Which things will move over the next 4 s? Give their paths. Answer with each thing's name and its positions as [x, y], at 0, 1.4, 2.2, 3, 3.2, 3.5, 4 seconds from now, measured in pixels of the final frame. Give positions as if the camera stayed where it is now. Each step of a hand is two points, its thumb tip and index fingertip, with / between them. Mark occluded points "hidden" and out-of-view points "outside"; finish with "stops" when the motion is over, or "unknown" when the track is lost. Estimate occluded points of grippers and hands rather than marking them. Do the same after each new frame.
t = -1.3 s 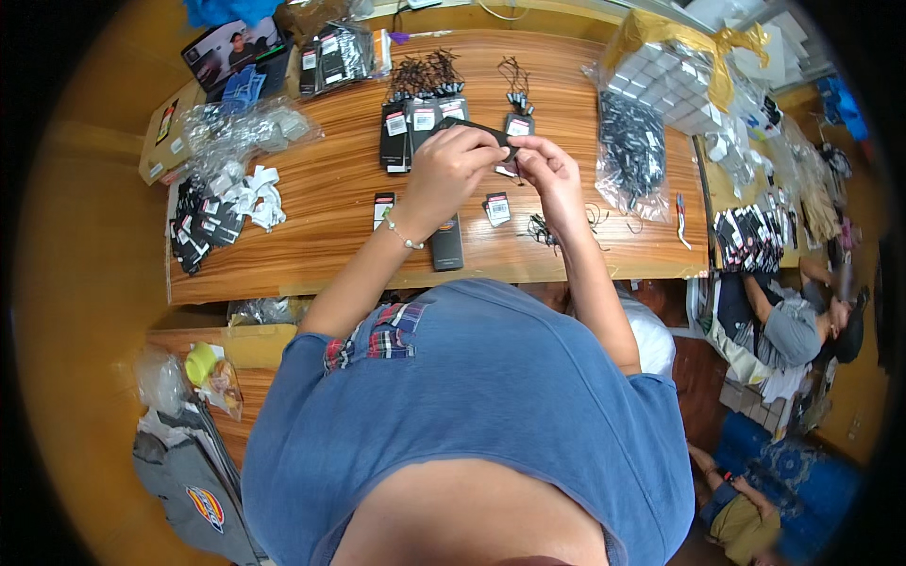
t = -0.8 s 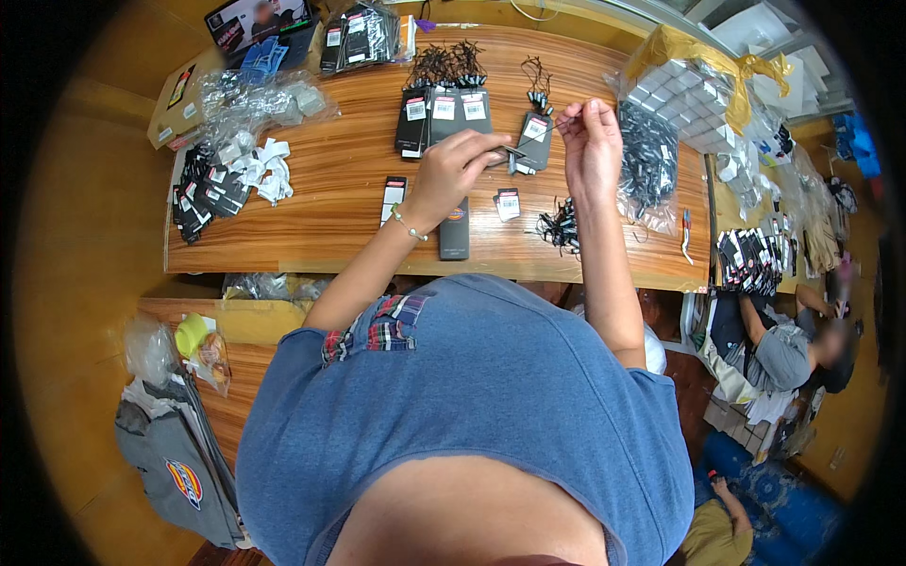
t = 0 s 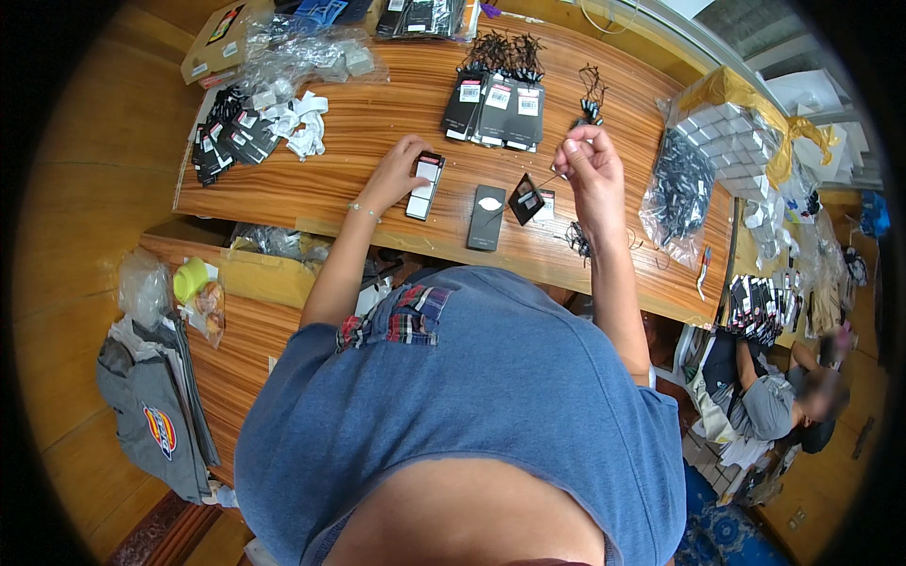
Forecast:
black hang tag with barcode label and cord: [525, 200] [578, 226] [590, 231] [598, 243] [604, 226] [594, 236] [618, 199]
narrow white label tag: [423, 185] [570, 155] [597, 151] hidden hidden hidden hidden
left hand: [429, 178]/[430, 149] [564, 162]/[572, 145] [585, 195]/[602, 200] [615, 252]/[627, 177] [618, 262]/[634, 183] [602, 194]/[616, 191] [618, 214]/[631, 183]
right hand: [567, 142]/[567, 138] [580, 155]/[591, 144] [620, 162]/[613, 165] [696, 190]/[692, 185] [704, 192]/[699, 183] [700, 186]/[698, 180] [697, 196]/[692, 188]

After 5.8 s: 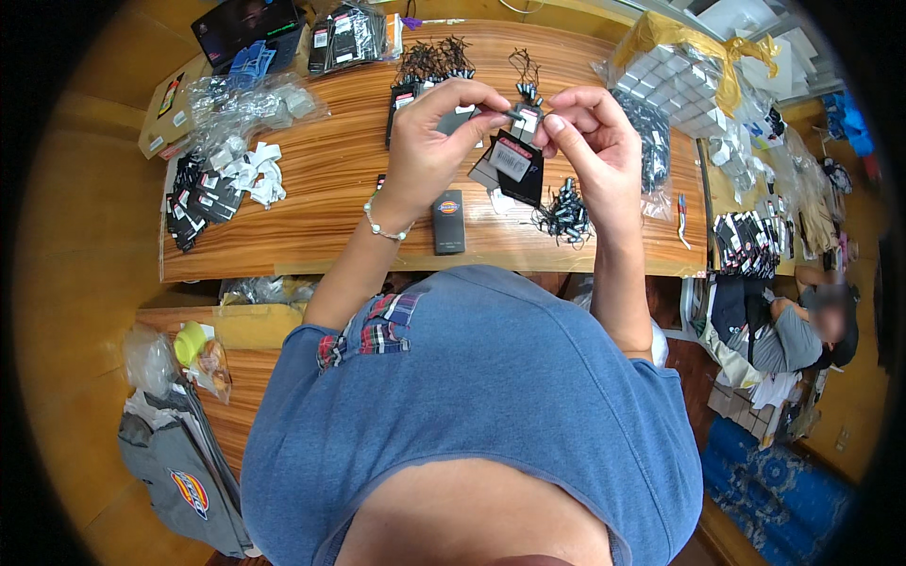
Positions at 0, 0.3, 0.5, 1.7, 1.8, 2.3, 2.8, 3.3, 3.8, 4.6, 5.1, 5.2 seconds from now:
black hang tag with barcode label and cord: [510, 166] [494, 171] [507, 171] [501, 182] [500, 181] [496, 181] [503, 193] [378, 193] [319, 227] hidden hidden hidden
left hand: [497, 119]/[500, 106] [488, 126]/[502, 119] [494, 132]/[508, 127] [512, 141]/[518, 141] [514, 142]/[519, 144] [510, 138]/[514, 137] [503, 144]/[517, 147] [362, 154]/[370, 144] [302, 200]/[303, 198] [342, 194]/[338, 193] stops
right hand: [553, 119]/[551, 102] [534, 122]/[537, 108] [535, 128]/[543, 116] [549, 142]/[548, 134] [552, 144]/[549, 137] [552, 148]/[544, 138] [552, 154]/[546, 143] [386, 148]/[378, 145] [318, 190]/[318, 184] [383, 216]/[382, 212] [375, 216]/[374, 212] [373, 216]/[372, 212]

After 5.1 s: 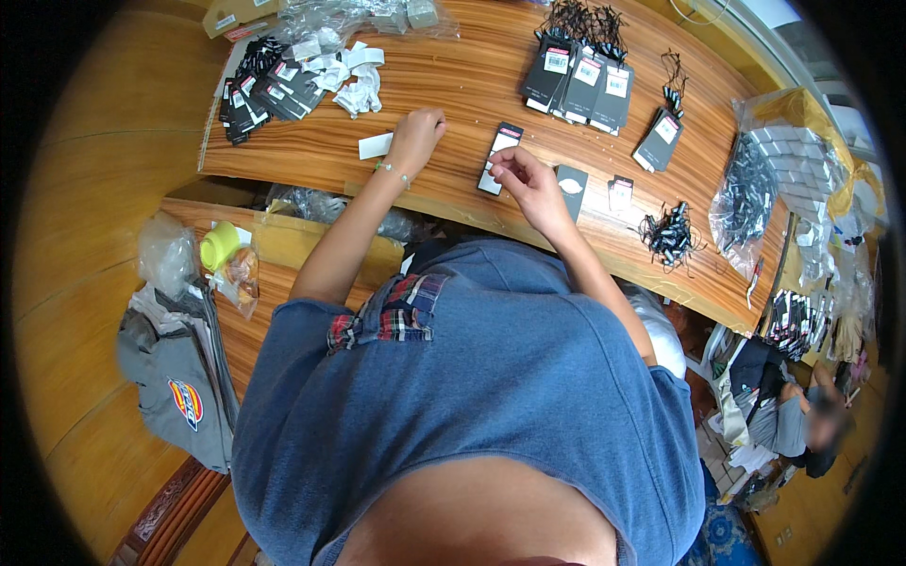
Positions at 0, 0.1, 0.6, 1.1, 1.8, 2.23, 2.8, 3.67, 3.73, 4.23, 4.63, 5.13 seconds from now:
black hang tag with barcode label and cord: hidden hidden [416, 155] [501, 157] [643, 188] [648, 178] [652, 143] [661, 139] stops
black hang tag with logo: [569, 192] [569, 192] [569, 192] [569, 192] [569, 192] [569, 192] [569, 192] [569, 192] [578, 200] [576, 205] [612, 230] [614, 218]
small barcode tag: [620, 194] [620, 194] [620, 194] [620, 194] [620, 194] [620, 194] [620, 194] [620, 194] [620, 194] [614, 192] [612, 212] [606, 200]
left hand: [445, 125]/[438, 124] [444, 126]/[437, 124] [442, 116]/[437, 114] [527, 76]/[519, 63] [656, 160]/[668, 153] [659, 166]/[668, 149] [661, 125]/[664, 106] [564, 201]/[578, 162] [556, 198]/[570, 159] [558, 176]/[565, 157] [606, 210]/[612, 183] [598, 193]/[599, 177]
right hand: [494, 170]/[492, 164] [493, 169]/[491, 163] [497, 162]/[493, 155] [555, 83]/[526, 93] [722, 159]/[698, 148] [741, 140]/[727, 145] [688, 54]/[684, 69] [625, 198]/[637, 174] [613, 194]/[625, 170] [612, 193]/[621, 184] [611, 215]/[632, 195] [676, 201]/[681, 202]

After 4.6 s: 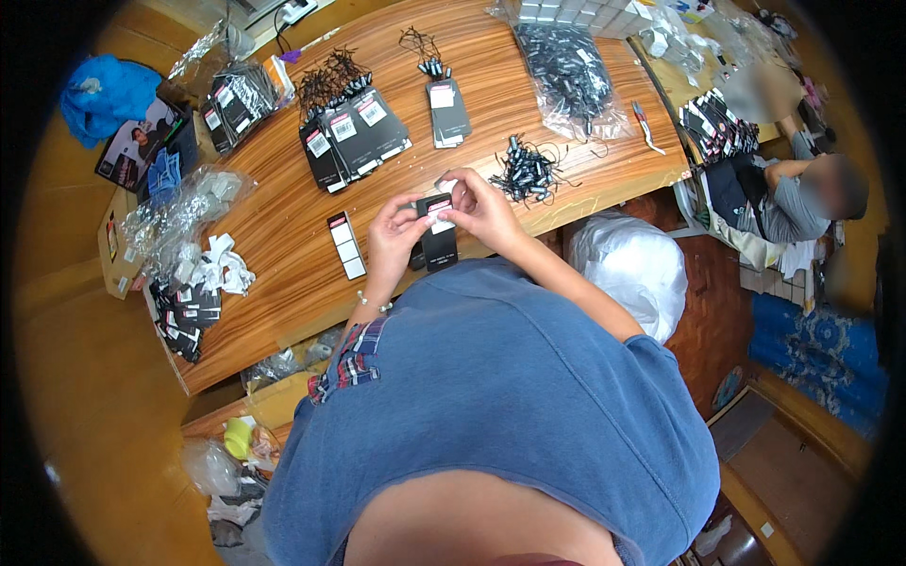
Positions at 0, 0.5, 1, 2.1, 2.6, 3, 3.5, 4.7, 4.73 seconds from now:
black hang tag with logo: [437, 233] [433, 222] [455, 212] [456, 214] [443, 213] [430, 214] [395, 194] [396, 213] [403, 214]
small barcode tag: [439, 214] [429, 208] [442, 198] [455, 203] [444, 210] [428, 212] [389, 186] hidden hidden
black cord with plastic seal: hidden [517, 144] [541, 112] [464, 157] [453, 172] [440, 169] [419, 153] hidden hidden
left hand: [432, 217]/[420, 193] [416, 211]/[408, 198] [434, 198]/[428, 189] [452, 189]/[452, 175] [442, 200]/[444, 190] [426, 204]/[427, 192] [393, 178]/[379, 167] [413, 179]/[408, 175] [412, 179]/[407, 173]
right hand: [443, 216]/[445, 183] [510, 138]/[516, 133] [542, 101]/[537, 92] [467, 147]/[469, 137] [466, 136]/[469, 119] [485, 104]/[479, 90] [436, 155]/[415, 146] [412, 165]/[412, 160] [413, 163]/[414, 158]

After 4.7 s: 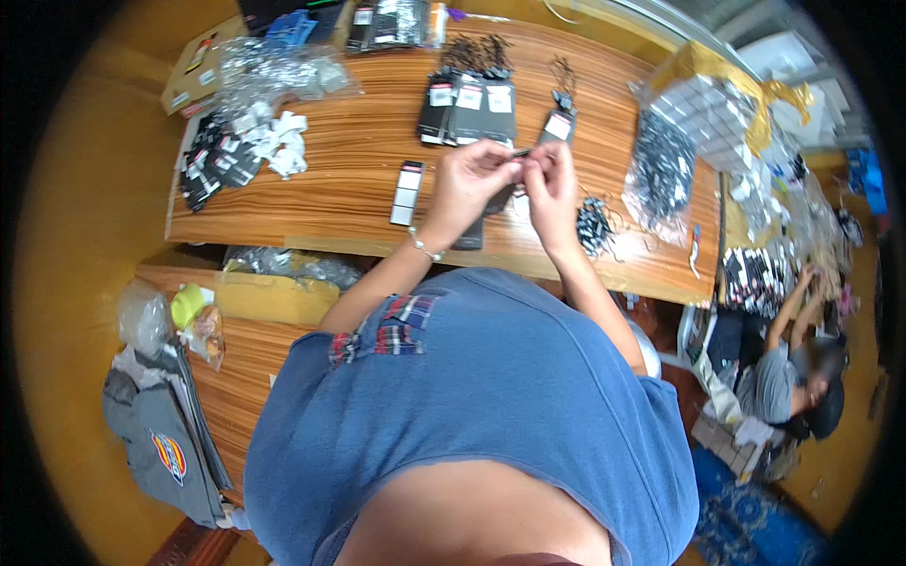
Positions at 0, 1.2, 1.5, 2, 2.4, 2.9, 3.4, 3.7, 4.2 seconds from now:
black hang tag with logo: [501, 187] [484, 150] [488, 191] [496, 186] [502, 206] [512, 219] [491, 211] [502, 193] [500, 187]
black cord with plastic seal: hidden [500, 191] [517, 163] [517, 185] [490, 168] [507, 157] [518, 155] [515, 159] hidden
narrow white label tag: [406, 192] [406, 192] [406, 192] [404, 190] [444, 180] [490, 164] [498, 157] [500, 165] [454, 143]
left hand: [518, 168]/[516, 161] [491, 178]/[502, 172] [477, 177]/[480, 152] [404, 185]/[403, 153] [443, 166]/[436, 144] [491, 169]/[493, 150] [496, 169]/[502, 153] [499, 171]/[508, 155] [482, 159]/[495, 150]
right hand: [524, 158]/[528, 154] [536, 144]/[530, 147] [566, 120]/[561, 119] [527, 149]/[528, 144] [491, 172]/[496, 161] [510, 162]/[517, 158] [521, 162]/[527, 157] [522, 163]/[530, 154] [511, 148]/[511, 139]

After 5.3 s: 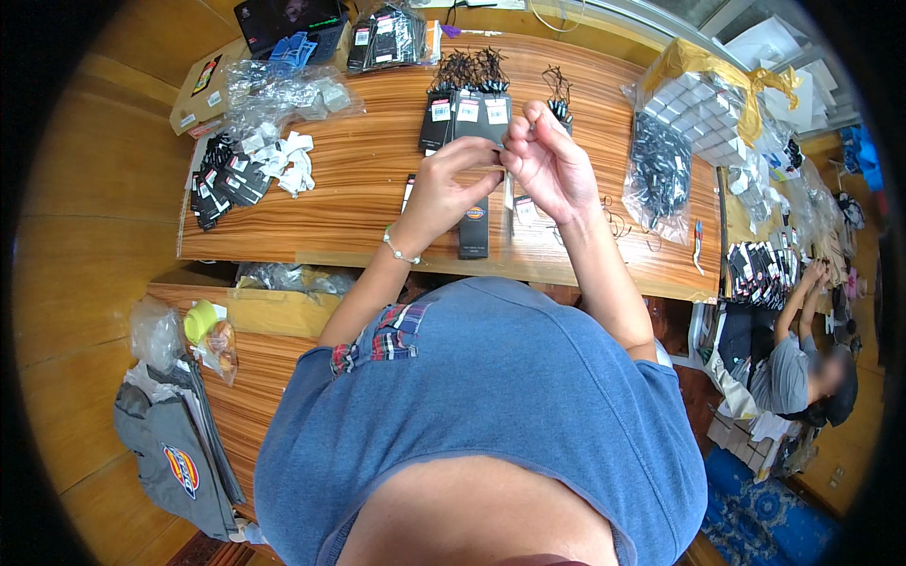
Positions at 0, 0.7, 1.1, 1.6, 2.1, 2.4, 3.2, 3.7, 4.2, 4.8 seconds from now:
black hang tag with logo: [508, 198] [489, 170] [495, 170] [500, 158] [483, 187] [488, 184] [485, 200] [477, 195] [523, 216] [547, 170]
small barcode tag: hidden [485, 166] [498, 165] hidden hidden hidden hidden hidden [523, 192] [545, 152]
black cord with plastic seal: hidden [533, 130] [530, 146] [494, 151] [480, 143] [493, 155] [498, 172] [526, 155] [552, 141] [582, 118]
narrow white label tag: hidden hidden hidden hidden hidden hidden hidden hidden [490, 233] [539, 193]
left hand: [497, 173]/[497, 159] [503, 179]/[491, 165] [485, 158]/[480, 152] [486, 145]/[486, 150] [466, 136]/[477, 140] [482, 147]/[487, 153] [492, 163]/[497, 169] [491, 156]/[483, 153] [525, 182]/[530, 160] [550, 140]/[553, 135]
right hand: [548, 116]/[536, 116] [587, 102]/[581, 94] [544, 130]/[537, 122] [514, 153]/[512, 145] [501, 170]/[494, 156] [507, 161]/[506, 142] [507, 172]/[517, 166] [495, 172]/[492, 173] [568, 131]/[553, 131] [635, 93]/[626, 97]

